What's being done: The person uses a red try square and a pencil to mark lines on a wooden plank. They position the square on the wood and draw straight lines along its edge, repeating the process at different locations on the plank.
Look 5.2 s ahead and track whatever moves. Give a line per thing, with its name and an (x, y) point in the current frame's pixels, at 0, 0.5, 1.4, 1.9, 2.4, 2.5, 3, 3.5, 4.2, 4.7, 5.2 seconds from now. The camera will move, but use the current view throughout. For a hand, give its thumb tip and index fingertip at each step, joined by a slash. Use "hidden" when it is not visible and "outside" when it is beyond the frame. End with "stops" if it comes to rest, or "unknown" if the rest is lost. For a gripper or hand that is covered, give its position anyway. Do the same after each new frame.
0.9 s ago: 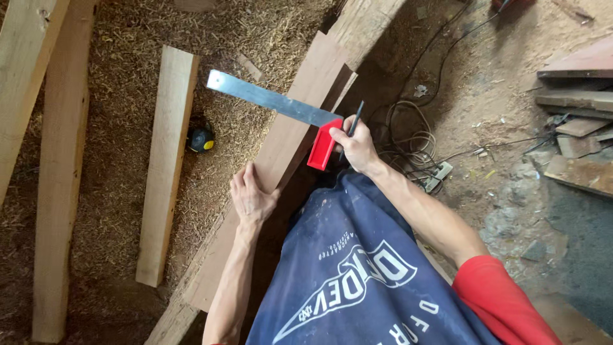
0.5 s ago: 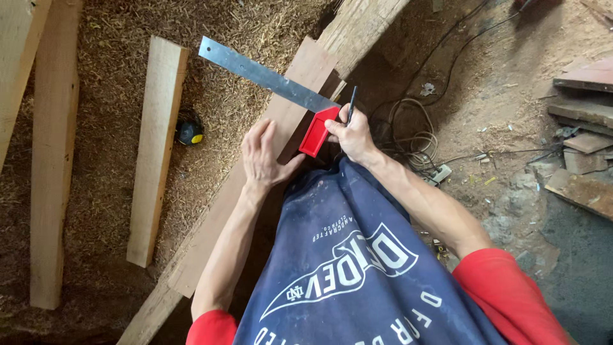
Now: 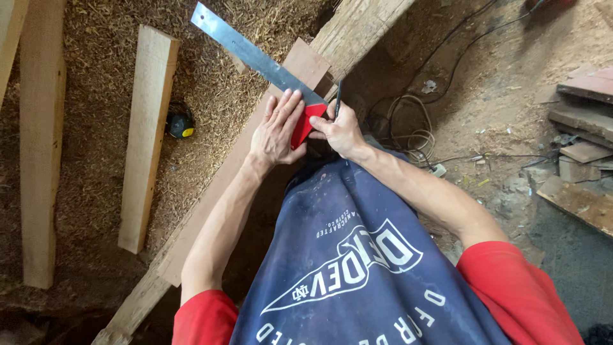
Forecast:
try square with red handle: (280, 77) (278, 74) (277, 74) (273, 72) (276, 74) (277, 73) (363, 39) (340, 50) (316, 61) (244, 43) (246, 50)
dark pencil: (337, 102) (365, 99) (319, 70) (315, 65) (337, 91) (337, 95) (411, 91) (392, 98) (371, 103) hidden hidden
pinkish-brown wooden plank: (241, 165) (241, 165) (241, 165) (241, 165) (241, 165) (241, 165) (232, 179) (236, 178) (232, 184) (226, 194) (227, 193)
left hand: (305, 146)/(301, 100) (307, 142)/(302, 99) (307, 144)/(302, 99) (304, 143)/(300, 98) (306, 144)/(300, 97) (307, 147)/(290, 100) (235, 207)/(208, 175) (222, 193)/(211, 185) (254, 201)/(221, 187) (269, 175)/(228, 151) (308, 92)/(283, 81)
right hand: (312, 119)/(330, 116) (364, 82)/(352, 93) (311, 70)/(308, 64) (308, 66)/(300, 62) (324, 99)/(328, 101) (314, 109)/(329, 103) (384, 85)/(408, 80) (366, 95)/(389, 92) (346, 103)/(367, 101) (262, 71)/(265, 76) (299, 84)/(299, 84)

